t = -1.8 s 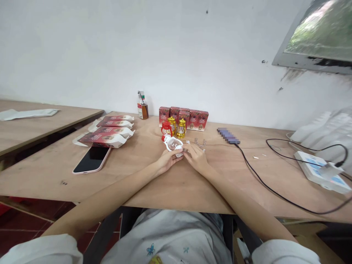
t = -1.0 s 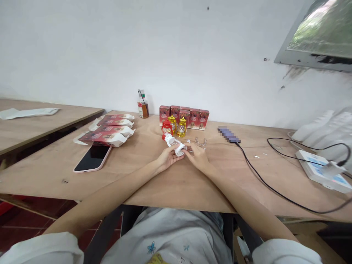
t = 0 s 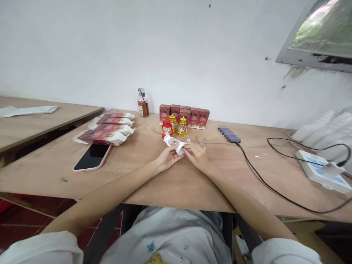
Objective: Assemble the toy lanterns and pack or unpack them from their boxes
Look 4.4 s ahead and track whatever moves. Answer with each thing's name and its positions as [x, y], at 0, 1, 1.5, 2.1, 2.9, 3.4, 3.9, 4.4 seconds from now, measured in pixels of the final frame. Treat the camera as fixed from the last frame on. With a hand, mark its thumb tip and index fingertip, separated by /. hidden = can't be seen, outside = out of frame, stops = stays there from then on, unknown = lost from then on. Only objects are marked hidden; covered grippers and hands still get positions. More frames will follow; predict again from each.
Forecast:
right hand: [185, 149]/[183, 149] [184, 149]/[182, 150] [185, 148]/[183, 150] [184, 148]/[184, 150] [197, 141]/[197, 142] [202, 148]/[202, 149] [188, 143]/[186, 146] [187, 148]/[180, 149]

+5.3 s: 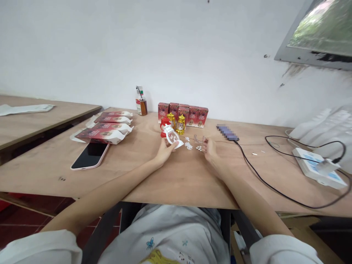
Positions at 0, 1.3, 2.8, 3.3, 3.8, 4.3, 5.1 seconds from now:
white toy lantern: [172, 136] [176, 139] [176, 139] [176, 140] [175, 139] [172, 135] [181, 131]
left hand: [179, 142]/[172, 139] [180, 147]/[173, 140] [179, 148]/[174, 138] [177, 148]/[175, 137] [175, 147]/[173, 137] [171, 143]/[167, 140] [176, 139]/[175, 139]
right hand: [205, 140]/[206, 142] [210, 139]/[208, 139] [198, 143]/[197, 144] [195, 147]/[195, 146] [198, 146]/[199, 143] stops

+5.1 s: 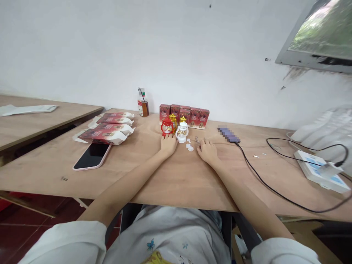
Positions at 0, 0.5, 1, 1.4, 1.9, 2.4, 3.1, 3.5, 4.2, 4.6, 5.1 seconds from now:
red lantern box: [164, 112] [164, 112] [164, 112] [164, 112] [164, 112] [164, 112] [161, 114] [142, 109] [182, 145] stops
left hand: [178, 140]/[176, 140] [167, 133]/[158, 125] [165, 134]/[162, 129] [164, 134]/[162, 131] [162, 134]/[161, 130] [160, 120]/[161, 107] [161, 120]/[162, 111] [141, 114]/[132, 104] [171, 143]/[170, 142] [170, 143]/[171, 141] [168, 141]/[171, 142]
right hand: [200, 147]/[201, 143] [200, 147]/[201, 143] [198, 145]/[200, 144] [199, 145]/[200, 145] [199, 145]/[200, 146] [199, 142]/[200, 143] [196, 142]/[198, 143] [190, 145]/[191, 145] [192, 141]/[192, 143] [194, 140]/[193, 143] [197, 139]/[192, 142]

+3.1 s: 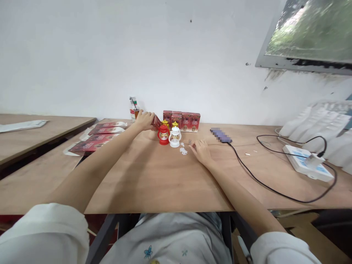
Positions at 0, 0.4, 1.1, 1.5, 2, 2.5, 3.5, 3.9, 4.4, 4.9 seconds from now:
red lantern box: [154, 121] [134, 119] [175, 150] [175, 150] [177, 149] [177, 149] [179, 148] stops
left hand: [154, 127]/[155, 118] [133, 123]/[124, 114] [164, 149]/[164, 148] [163, 149]/[164, 147] [161, 148]/[164, 148] [166, 153]/[166, 149] unknown
right hand: [190, 146]/[192, 147] [184, 150]/[185, 150] [185, 145]/[185, 147] [186, 144]/[186, 147] [189, 143]/[185, 146] [190, 143]/[186, 147] stops

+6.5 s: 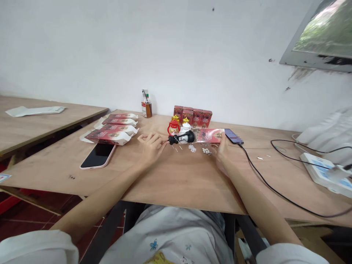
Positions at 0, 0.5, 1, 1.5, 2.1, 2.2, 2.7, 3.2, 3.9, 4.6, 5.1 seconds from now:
black toy lantern: [182, 138] [173, 141] [171, 142] [177, 136] stops
red lantern box: [208, 137] [216, 135] [212, 138] [203, 124] [210, 128] [211, 134] [205, 135] [203, 134] [205, 130] [203, 129] [206, 131]
left hand: [167, 141]/[165, 143] [162, 137]/[163, 139] [163, 134]/[164, 134] [170, 142]/[172, 131] [196, 151]/[198, 130] [195, 151]/[200, 133] [192, 151]/[190, 139] [191, 150]/[184, 147] [191, 154]/[193, 149] [194, 155]/[188, 154] [191, 152]/[192, 154]

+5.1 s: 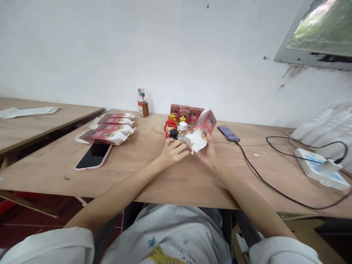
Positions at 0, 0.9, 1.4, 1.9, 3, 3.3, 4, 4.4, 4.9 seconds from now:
black toy lantern: [173, 135] [173, 135] [173, 135] [173, 135] [182, 139] [185, 136] [187, 137] [187, 138] [189, 140]
red lantern box: [202, 129] [193, 135] [149, 128] [107, 121] stops
left hand: [187, 150]/[188, 152] [184, 142]/[183, 150] unknown
right hand: [207, 133]/[195, 132] [194, 146]/[193, 137] [202, 134]/[195, 141] [196, 138]/[193, 143] [182, 151]/[185, 141] [190, 143]/[192, 139] [196, 137]/[196, 139] [191, 142]/[195, 138] [193, 142]/[197, 139]

